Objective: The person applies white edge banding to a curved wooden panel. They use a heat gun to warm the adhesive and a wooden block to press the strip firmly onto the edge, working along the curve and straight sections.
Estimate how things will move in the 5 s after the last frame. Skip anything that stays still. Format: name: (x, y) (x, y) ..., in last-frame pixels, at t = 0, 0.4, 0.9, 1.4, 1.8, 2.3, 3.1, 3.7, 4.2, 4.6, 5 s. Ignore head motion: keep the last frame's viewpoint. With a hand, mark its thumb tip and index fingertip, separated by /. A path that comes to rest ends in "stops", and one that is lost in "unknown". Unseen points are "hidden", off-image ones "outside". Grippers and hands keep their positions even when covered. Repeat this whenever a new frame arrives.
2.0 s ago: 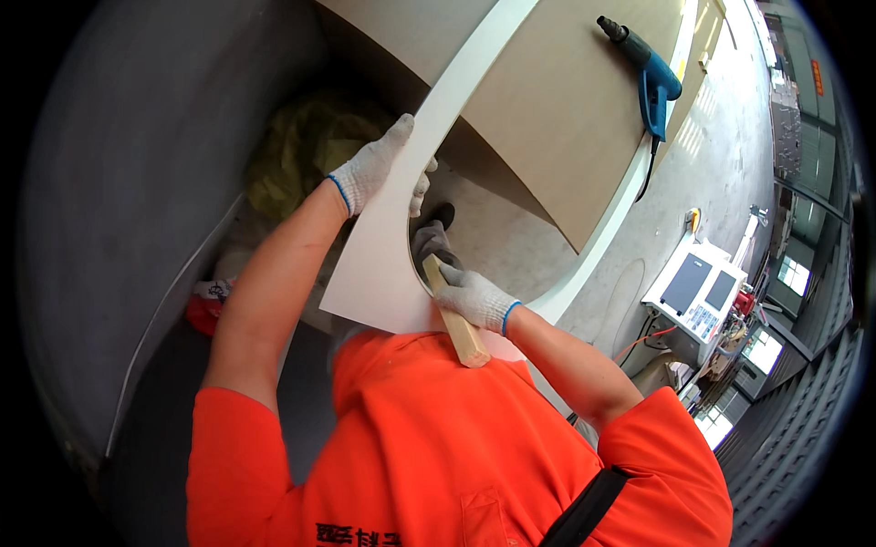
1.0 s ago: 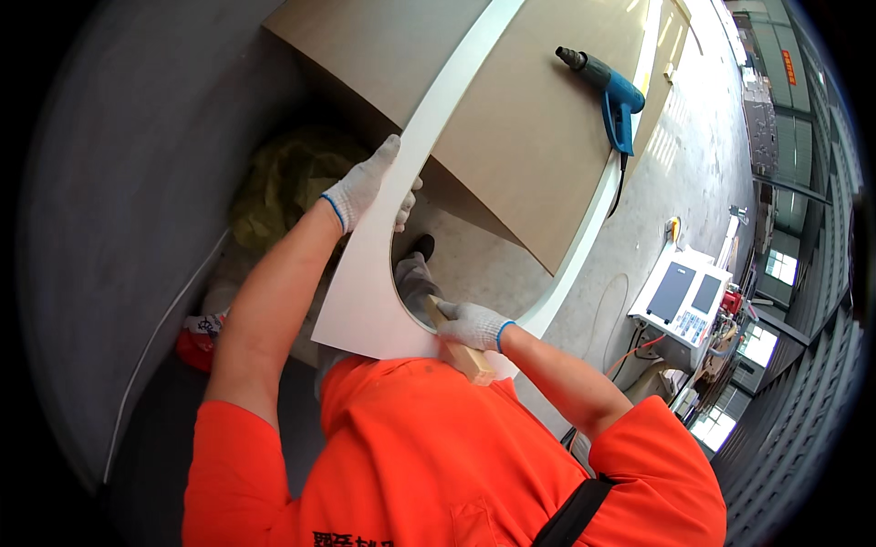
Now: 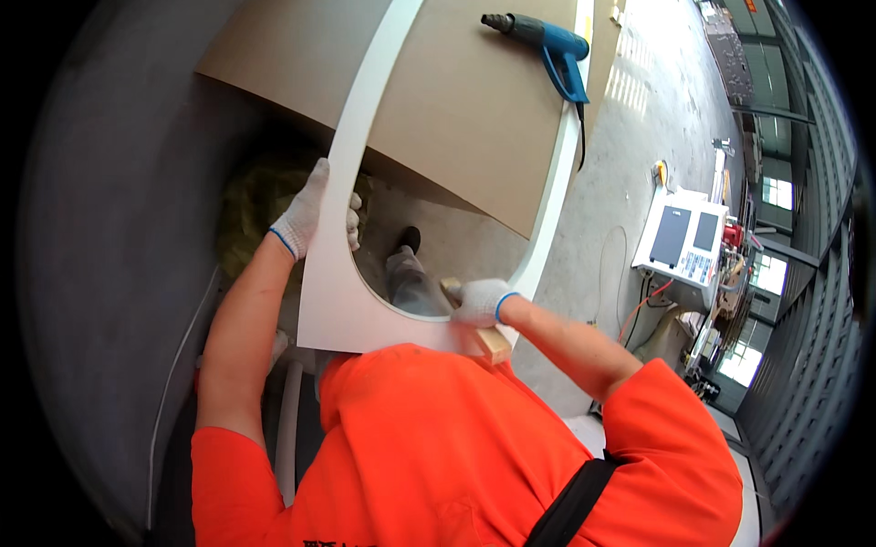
wooden block: (478, 321) (455, 322) (493, 315) (490, 137) (493, 140) (493, 140) (493, 140) (493, 140) (493, 140) (493, 140) (459, 189)
white U-shaped wooden panel: (353, 130) (354, 123) (366, 87) (368, 81) (363, 83) (368, 69) (373, 55) (366, 83) (368, 90) (364, 99) (365, 99)
left hand: (320, 155)/(354, 207) (319, 152)/(350, 202) (328, 115)/(358, 158) (323, 121)/(355, 172) (319, 129)/(349, 177) (314, 122)/(339, 168) (317, 115)/(322, 155) (326, 135)/(349, 179) (332, 138)/(355, 183) (322, 192)/(354, 230) (335, 208)/(355, 215)
right hand: (448, 320)/(440, 295) (436, 317)/(434, 293) (503, 312)/(486, 287) (482, 179)/(503, 158) unknown

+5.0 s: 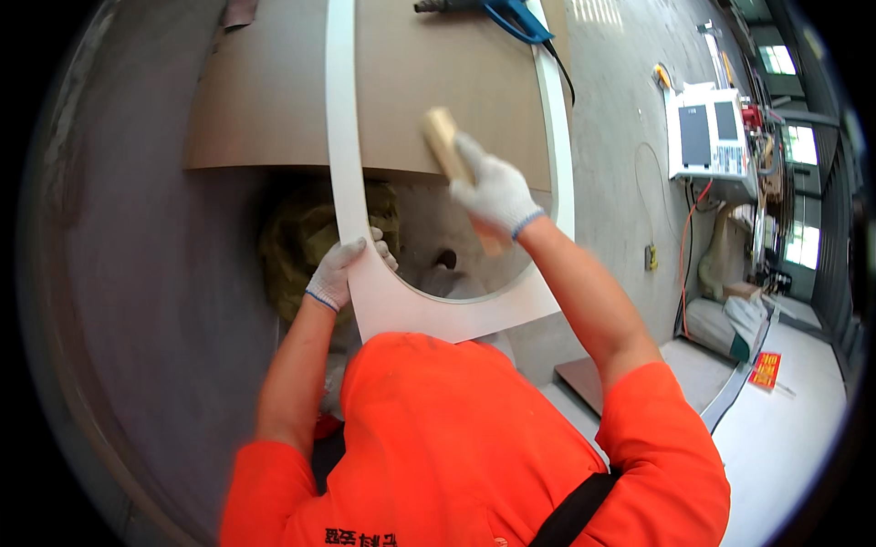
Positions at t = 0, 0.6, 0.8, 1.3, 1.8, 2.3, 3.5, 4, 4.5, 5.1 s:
wooden block: (463, 178) (502, 278) (507, 278) (500, 273) (469, 296) (413, 286) (405, 259) (411, 260) (421, 279) (466, 256)
white U-shaped wooden panel: (344, 134) (325, 138) (311, 135) (303, 132) (305, 139) (353, 173) (355, 166) (351, 158) (349, 150) (345, 136)
left hand: (358, 239)/(379, 236) (344, 260)/(344, 257) (335, 265)/(334, 261) (328, 266)/(328, 265) (336, 278)/(330, 280) (381, 285)/(371, 285) (371, 247)/(372, 259) (373, 245)/(372, 259) (377, 247)/(374, 257) (348, 186)/(388, 205)
right hand: (459, 185)/(463, 141) (509, 290)/(502, 251) (518, 295)/(510, 259) (512, 293)/(501, 253) (468, 299)/(449, 274) (396, 260)/(388, 243) (389, 223)/(382, 221) (394, 232)/(384, 221) (401, 252)/(393, 240) (460, 256)/(454, 209)

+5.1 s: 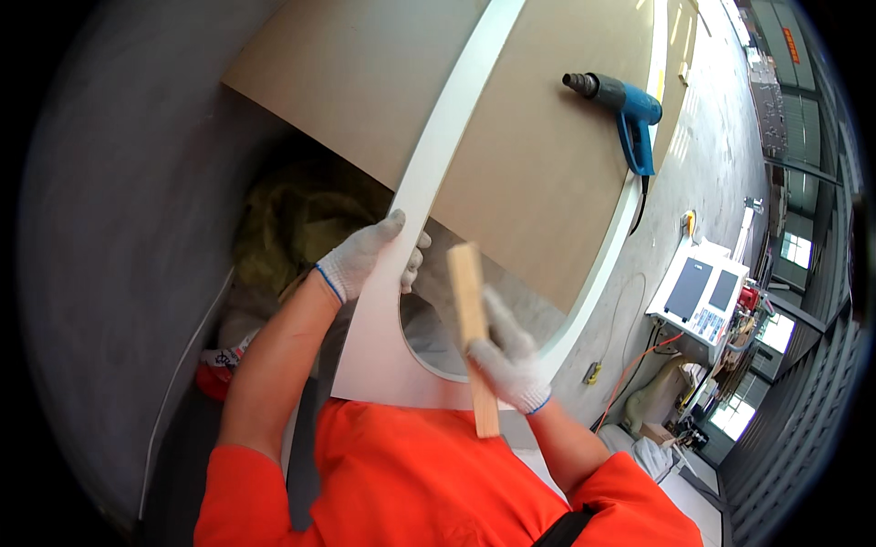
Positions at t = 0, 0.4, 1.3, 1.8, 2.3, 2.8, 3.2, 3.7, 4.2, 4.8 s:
wooden block: (474, 338) (525, 182) (528, 177) (528, 177) (528, 177) (528, 177) (528, 175) (559, 128) stops
blue heat gun: (626, 104) (626, 104) (626, 104) (626, 104) (626, 104) (621, 105) (621, 151) (606, 273) (568, 254) (544, 254)
white U-shaped wooden panel: (431, 157) (436, 150) (433, 154) (428, 158) (452, 104) (446, 78) (469, 85) (469, 85) (439, 117) (433, 133)
left hand: (396, 206)/(422, 245) (401, 200)/(424, 249) (393, 196)/(433, 240) (389, 197)/(431, 246) (377, 202)/(412, 253) (367, 188)/(383, 229) (498, 252)/(503, 211) (432, 228)/(425, 191) (376, 272)/(370, 257) (363, 266)/(367, 255)
right hand: (473, 340)/(486, 287) (506, 215)/(527, 183) (429, 242)/(421, 241) (428, 248)/(419, 246) (632, 191)/(663, 189) (603, 147)/(630, 150) (598, 193)/(597, 199) (580, 307)/(601, 293) (550, 289)/(566, 279) (540, 284)/(557, 272)

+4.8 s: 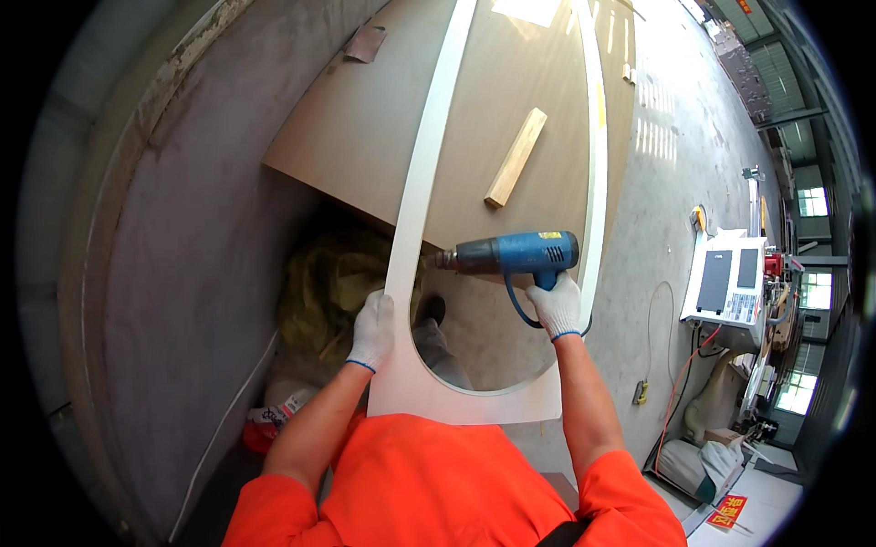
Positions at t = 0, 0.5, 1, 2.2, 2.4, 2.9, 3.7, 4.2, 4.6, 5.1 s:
blue heat gun: (520, 254) (525, 225) (513, 262) (519, 241) (514, 253) (517, 241) (511, 248) (516, 242) (519, 235) (514, 246)
right hand: (533, 287)/(548, 276) (538, 261)/(550, 256) (536, 292)/(549, 283) (540, 274)/(551, 265) (538, 279)/(549, 271) (536, 273)/(547, 261) stops

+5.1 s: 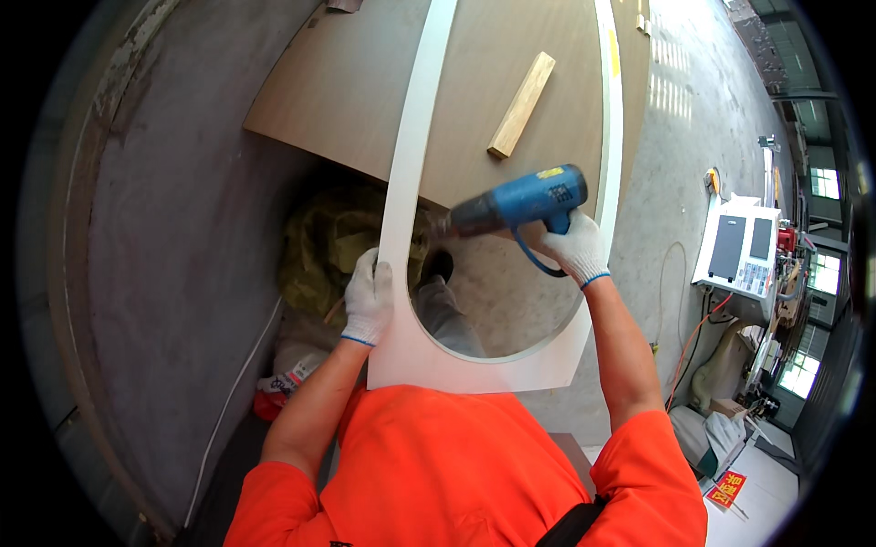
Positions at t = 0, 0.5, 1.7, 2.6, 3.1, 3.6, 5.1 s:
blue heat gun: (521, 201) (516, 206) (521, 196) (526, 182) (526, 188) (525, 197) (530, 201)
left hand: (382, 264)/(378, 250) (382, 265)/(379, 250) (382, 264)/(378, 250) (383, 264)/(378, 250) (383, 265)/(377, 250) (386, 264)/(373, 244) (393, 206)/(385, 194)

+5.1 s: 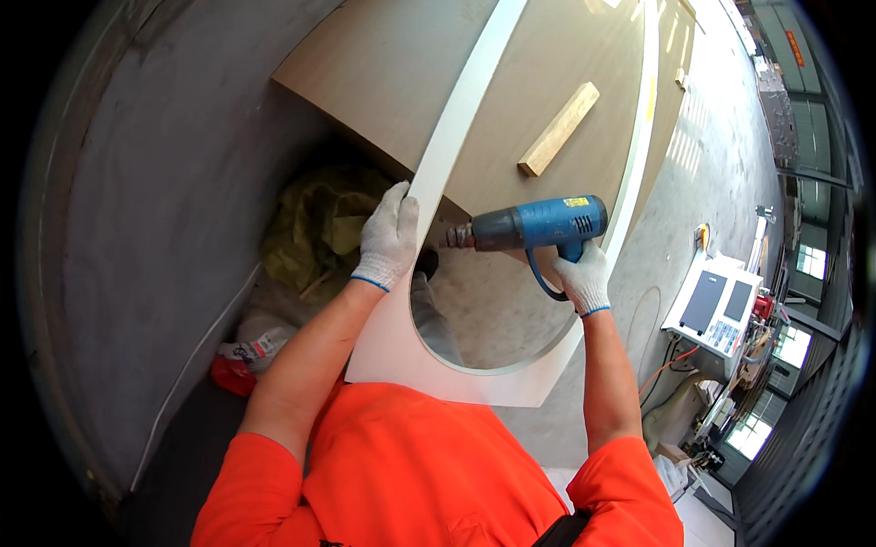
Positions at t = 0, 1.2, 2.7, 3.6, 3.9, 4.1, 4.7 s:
wooden block: (558, 129) (558, 129) (321, 244) (421, 306) (438, 283) (425, 300) (431, 298)
blue heat gun: (542, 224) (541, 234) (569, 169) (572, 190) stops
white U-shaped wooden panel: (443, 150) (434, 158) (433, 158) (428, 166) (430, 164) (428, 163) (424, 176)
left hand: (410, 200)/(402, 184) (399, 220)/(392, 238) (313, 312)/(322, 298) (394, 237)/(407, 249) (395, 241)/(407, 259) (397, 239)/(405, 254) (396, 235)/(401, 251)
right hand: (559, 254)/(568, 245) (558, 263)/(567, 252) (591, 205)/(598, 196) (423, 271)/(414, 256) (433, 241)/(425, 225) (421, 261)/(416, 248) (422, 261)/(413, 253)

